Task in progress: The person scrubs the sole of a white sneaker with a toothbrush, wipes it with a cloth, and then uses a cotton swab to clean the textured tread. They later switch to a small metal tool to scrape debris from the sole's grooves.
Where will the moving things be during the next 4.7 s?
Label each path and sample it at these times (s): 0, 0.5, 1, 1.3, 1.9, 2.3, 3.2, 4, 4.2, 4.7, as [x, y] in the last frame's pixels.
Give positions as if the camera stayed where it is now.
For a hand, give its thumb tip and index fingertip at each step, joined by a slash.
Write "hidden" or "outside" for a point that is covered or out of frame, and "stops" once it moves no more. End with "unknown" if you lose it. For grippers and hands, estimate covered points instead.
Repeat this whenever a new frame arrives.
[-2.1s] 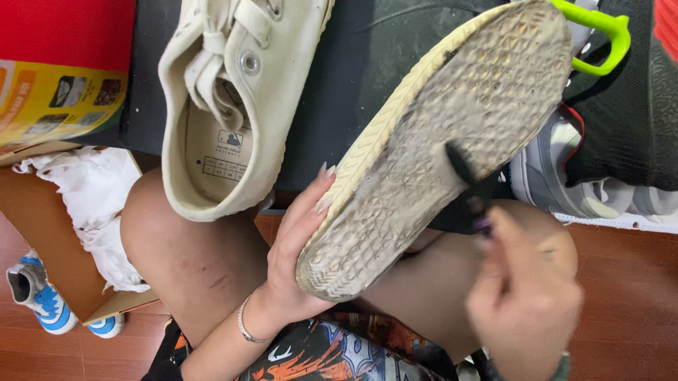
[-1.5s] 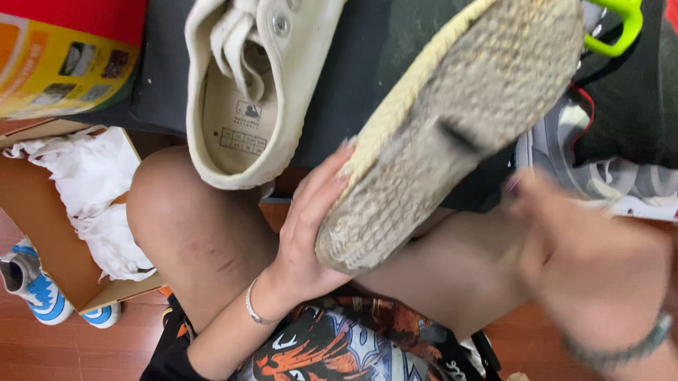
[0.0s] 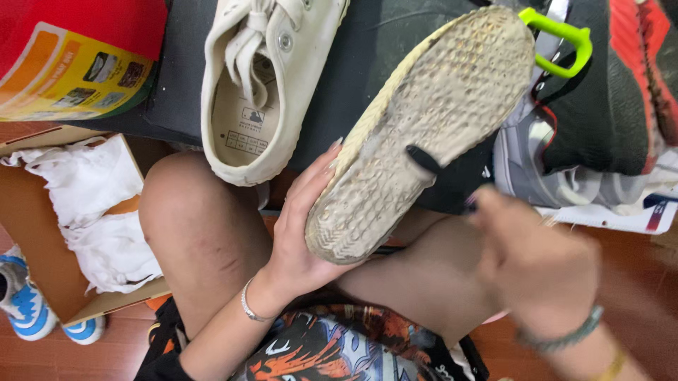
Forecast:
black and purple toothbrush: [469, 203] [532, 121] [554, 105] [557, 88] [543, 111] [460, 192] [479, 185] [503, 122] [508, 112] [490, 125]
left hand: [383, 244]/[332, 169] [383, 246]/[334, 171] [384, 242]/[338, 180] [382, 238]/[335, 178] [382, 237]/[335, 176] [382, 238]/[327, 165] [386, 238]/[333, 170] [378, 231]/[332, 179] stops
right hand: [494, 220]/[487, 193] [534, 143]/[540, 147] [553, 131]/[554, 141] [513, 151]/[533, 157] [537, 138]/[554, 154] [460, 214]/[480, 223] [479, 199]/[507, 211] [502, 145]/[534, 153] [506, 138]/[536, 144] [491, 151]/[522, 154]

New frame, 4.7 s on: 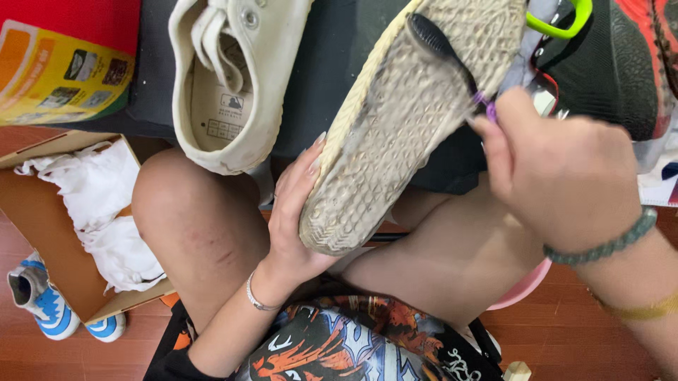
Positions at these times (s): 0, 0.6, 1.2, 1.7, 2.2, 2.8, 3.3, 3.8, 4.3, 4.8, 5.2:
white sneaker with dirty sole: [408, 111] [417, 116] [422, 108] [421, 107] [426, 111] [421, 112] [425, 109] [416, 117] [408, 116] [409, 106] [395, 114]
black and purple toothbrush: [480, 99] [523, 80] [441, 182] [471, 149] [524, 91] [485, 135] [452, 208] [443, 221] [540, 110] [526, 134] [509, 115]
left hand: [374, 221]/[316, 166] [369, 230]/[320, 177] [367, 227]/[317, 170] [368, 224]/[316, 164] [369, 235]/[320, 171] [366, 233]/[316, 167] [369, 228]/[315, 165] [374, 227]/[313, 164] [374, 225]/[313, 163] [374, 228]/[309, 158] [372, 232]/[304, 162]
right hand: [482, 128]/[516, 128] [502, 122]/[533, 132] [452, 193]/[480, 197] [488, 163]/[504, 164] [508, 125]/[516, 122] [508, 155]/[518, 149] [482, 229]/[501, 232] [499, 180]/[519, 185] [512, 171]/[528, 182] [513, 153]/[522, 179] [516, 134]/[498, 157]

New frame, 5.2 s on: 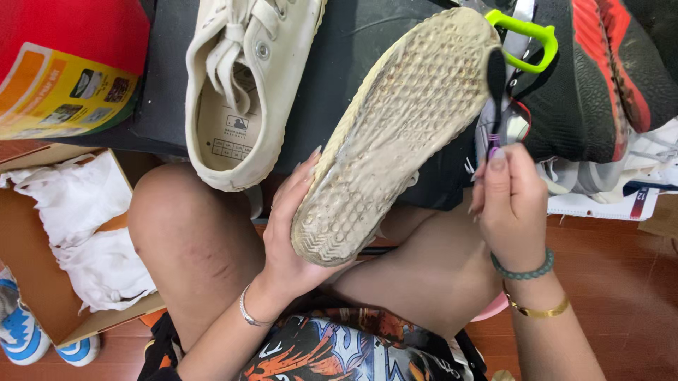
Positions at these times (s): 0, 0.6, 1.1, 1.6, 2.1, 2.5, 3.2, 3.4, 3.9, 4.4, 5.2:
white sneaker with dirty sole: [395, 135] [398, 133] [399, 132] [401, 130] [400, 130] [401, 125] [389, 125] [388, 126] [372, 136] [349, 139] [356, 143]
black and purple toothbrush: [495, 140] [484, 160] [514, 131] [506, 124] [479, 192] [400, 237] [382, 270] [388, 279] [397, 301] [396, 290] [393, 291]
left hand: [370, 243]/[312, 176] [370, 237]/[311, 177] [373, 237]/[315, 177] [372, 233]/[317, 177] [371, 234]/[313, 174] [375, 238]/[310, 175] [363, 221]/[300, 176] [363, 222]/[297, 176] [359, 228]/[285, 175] [353, 238]/[279, 173] [357, 225]/[280, 166]
right hand: [501, 157]/[486, 177] [491, 174]/[494, 186] [532, 137]/[534, 184] [518, 128]/[507, 175] [505, 199]/[507, 252] [420, 248]/[407, 287] [394, 272]/[380, 306] [399, 284]/[389, 319] [397, 308]/[403, 316] [395, 289]/[404, 297] [395, 296]/[407, 302]

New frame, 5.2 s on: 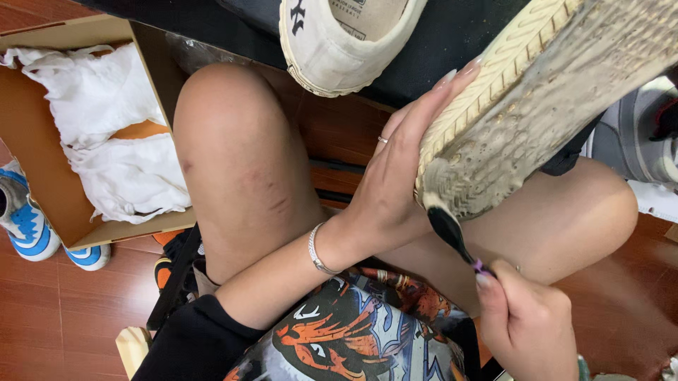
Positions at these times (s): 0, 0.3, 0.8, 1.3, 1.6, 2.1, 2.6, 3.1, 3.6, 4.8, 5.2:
white sneaker with dirty sole: [546, 79] [537, 84] [542, 84] [532, 92] [533, 92] [545, 81] [555, 77] [530, 49] [515, 52] [536, 91] [540, 94]
black and purple toothbrush: [478, 266] [473, 240] [479, 265] [508, 246] [507, 211] [516, 217] [545, 188] outside [653, 139] [608, 147] [608, 154]
left hand: [480, 187]/[437, 93] [478, 185]/[434, 91] [483, 185]/[439, 88] [481, 182]/[437, 85] [479, 181]/[434, 91] [485, 190]/[430, 79] [475, 191]/[437, 88] [453, 196]/[394, 104] [447, 197]/[385, 111] [428, 227]/[404, 106] [428, 229]/[407, 106]
right hand: [484, 271]/[490, 279] [483, 252]/[487, 269] [486, 270]/[487, 290] [499, 258]/[490, 270] [507, 231]/[497, 231] [525, 229]/[522, 242] [561, 197]/[552, 207] outside/[646, 187] [634, 159]/[612, 217] [603, 145]/[628, 144] [614, 161]/[641, 157]

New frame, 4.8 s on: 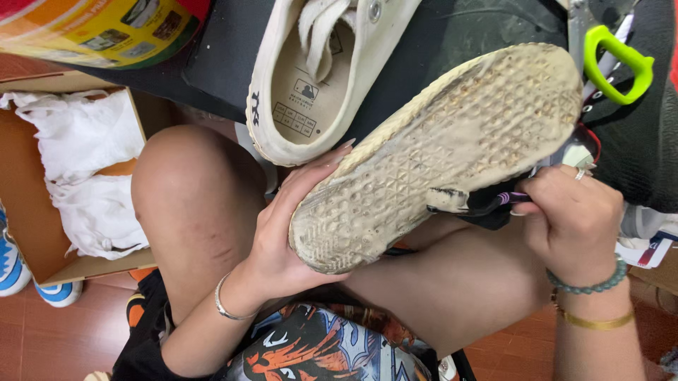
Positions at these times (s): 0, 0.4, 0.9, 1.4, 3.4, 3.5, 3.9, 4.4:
white sneaker with dirty sole: [436, 157] [441, 158] [436, 153] [451, 149] [427, 138] [426, 140] [430, 141] [416, 148]
black and purple toothbrush: [505, 198] [511, 204] [522, 258] [482, 219] [495, 179] stops
stained off-white cloth: hidden hidden hidden hidden hidden hidden [632, 15] [539, 25]
left hand: [364, 264]/[334, 165] [364, 266]/[337, 165] [366, 258]/[330, 160] [394, 251]/[347, 190] [390, 244]/[332, 191] [389, 242]/[332, 190] [393, 248]/[335, 193] [392, 247]/[335, 187]
right hand: [512, 194]/[530, 194] [525, 206]/[544, 204] [528, 260]/[515, 293] [484, 234]/[476, 278] unknown

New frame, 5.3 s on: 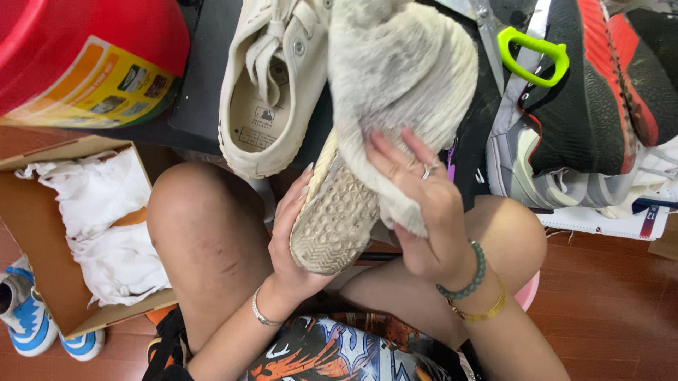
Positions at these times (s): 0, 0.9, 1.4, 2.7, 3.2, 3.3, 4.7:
white sneaker with dirty sole: [371, 164] [371, 146] [368, 152] [374, 141] [379, 141] [374, 144] [365, 113]
stained off-white cloth: [400, 95] [519, 63] [425, 65] [360, 224] [444, 238] [475, 205] outside
left hand: [365, 242]/[303, 195] [362, 241]/[299, 191] [360, 241]/[300, 189] [373, 255]/[306, 193] [364, 246]/[289, 171] [362, 243]/[286, 172] [361, 223]/[289, 140]
right hand: [399, 206]/[374, 169] [645, 53]/[622, 9] [400, 86]/[437, 29] [345, 270]/[328, 250] [455, 224]/[418, 192] [525, 193]/[477, 158] outside

